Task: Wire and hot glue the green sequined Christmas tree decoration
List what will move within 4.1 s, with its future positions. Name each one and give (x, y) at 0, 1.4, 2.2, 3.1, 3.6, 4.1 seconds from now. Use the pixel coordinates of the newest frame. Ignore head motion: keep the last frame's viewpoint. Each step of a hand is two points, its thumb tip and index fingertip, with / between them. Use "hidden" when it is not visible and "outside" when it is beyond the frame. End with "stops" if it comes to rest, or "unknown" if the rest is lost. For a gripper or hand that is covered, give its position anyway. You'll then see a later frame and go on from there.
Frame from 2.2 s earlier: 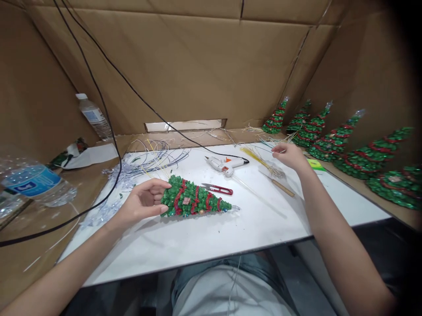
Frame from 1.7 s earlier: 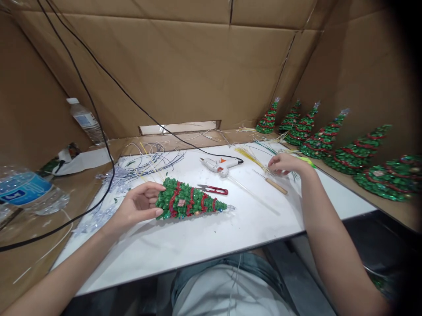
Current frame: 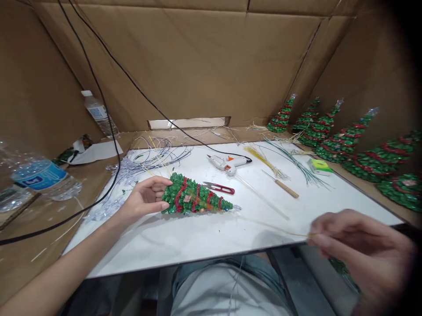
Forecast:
thin yellow wire: (247, 220) (218, 214) (219, 214) (222, 214) stops
right hand: (313, 230)/(324, 233) (252, 213)/(255, 214) (253, 213)/(255, 212) (258, 211)/(263, 210) (256, 212)/(262, 212) (255, 213)/(259, 212)

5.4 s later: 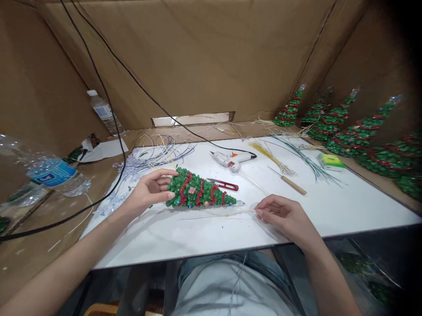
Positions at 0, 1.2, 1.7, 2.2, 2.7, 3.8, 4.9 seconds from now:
awl with wooden handle: (291, 183) (291, 183) (294, 182) (299, 179) (269, 199) (272, 208) (278, 203)
left hand: (175, 196)/(177, 177) (240, 223)/(243, 231) (241, 214)/(244, 223) (244, 214)/(245, 223) (242, 213)/(248, 223) (241, 215)/(252, 220) (244, 213)/(249, 223)
right hand: (255, 210)/(258, 210) (257, 211)/(252, 210) (294, 183)/(290, 178) (300, 184)/(298, 185) (267, 201)/(263, 204) (266, 211)/(261, 211) (273, 203)/(270, 205)

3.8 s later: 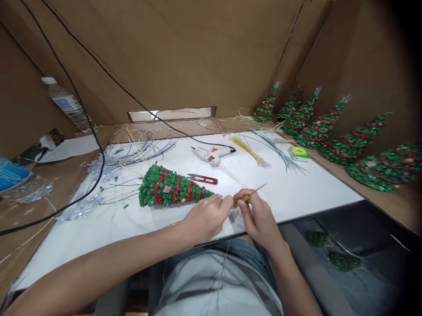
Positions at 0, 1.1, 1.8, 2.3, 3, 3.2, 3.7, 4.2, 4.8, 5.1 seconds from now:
awl with wooden handle: (245, 198) (250, 194) (250, 197) (246, 198) (245, 199) (243, 197) (263, 205) (256, 206) (252, 205) (265, 194)
left hand: (218, 208)/(228, 212) (220, 206)/(225, 215) (227, 209)/(228, 218) (225, 209)/(227, 216) (224, 209)/(228, 216) (225, 210)/(228, 216) (223, 208)/(223, 218) (229, 209)/(227, 217) (222, 208)/(225, 216) (222, 208)/(224, 213)
right hand: (240, 202)/(235, 202) (245, 195)/(243, 196) (244, 198)/(242, 201) (242, 198)/(241, 203) (241, 200)/(240, 204) (239, 200)/(239, 205) (247, 207)/(244, 205) (240, 207)/(238, 212) (240, 206)/(239, 211) (256, 190)/(248, 199)

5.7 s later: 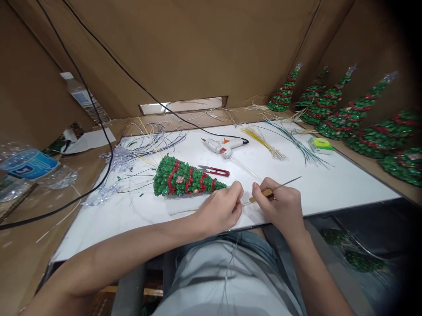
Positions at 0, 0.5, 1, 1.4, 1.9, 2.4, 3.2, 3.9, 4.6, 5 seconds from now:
thin yellow wire: (212, 208) (211, 208) (211, 207) (215, 206) (215, 194) (217, 194) (256, 169) (267, 185) (259, 209) (256, 201)
awl with wooden handle: (266, 192) (262, 193) (263, 194) (293, 170) (284, 185) stops
left hand: (238, 204)/(238, 202) (238, 204)/(238, 201) (237, 204)/(237, 201) (243, 203)/(233, 204) (237, 212)/(228, 224) (230, 208)/(230, 221) (198, 174)/(187, 194) (144, 144)/(126, 152) (157, 153)/(140, 155) (153, 150)/(142, 152)
right hand: (254, 185)/(262, 199) (253, 186)/(261, 201) (254, 186)/(263, 202) (284, 172)/(287, 177) (279, 169)/(273, 171) (263, 197)/(260, 201) (209, 167)/(208, 178) (233, 177)/(232, 187) (230, 197)/(230, 204) (228, 192)/(228, 199)

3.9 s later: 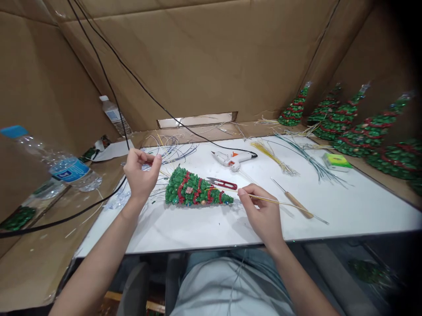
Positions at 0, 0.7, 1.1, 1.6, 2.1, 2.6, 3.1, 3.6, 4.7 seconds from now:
thin yellow wire: (274, 201) (265, 225) (262, 217) (251, 203) (243, 196) (238, 198) (236, 198) (236, 198) (233, 201)
left hand: (160, 156)/(146, 162) (171, 164)/(157, 166) (168, 162)/(158, 163) (172, 162)/(164, 163) (176, 163)/(170, 167) (178, 166)/(179, 169) (174, 164)/(182, 156) (176, 166)/(182, 155) (179, 166)/(184, 154)
right hand: (240, 190)/(239, 201) (237, 210)/(236, 217) (234, 205)/(234, 212) (226, 195)/(227, 203) (215, 190)/(217, 192) (215, 191)/(217, 189) (212, 189)/(214, 187) (212, 189)/(213, 187) (214, 191)/(211, 188)

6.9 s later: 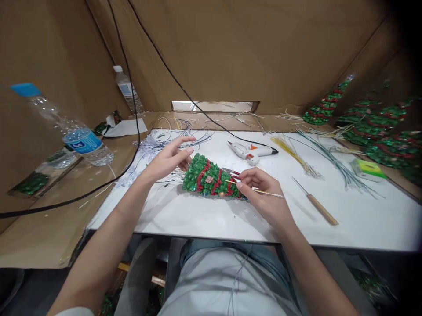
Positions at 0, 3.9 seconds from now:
green sequined Christmas tree with red garland: (212, 179) (213, 188)
left hand: (195, 148)/(195, 141) (181, 176)/(193, 175)

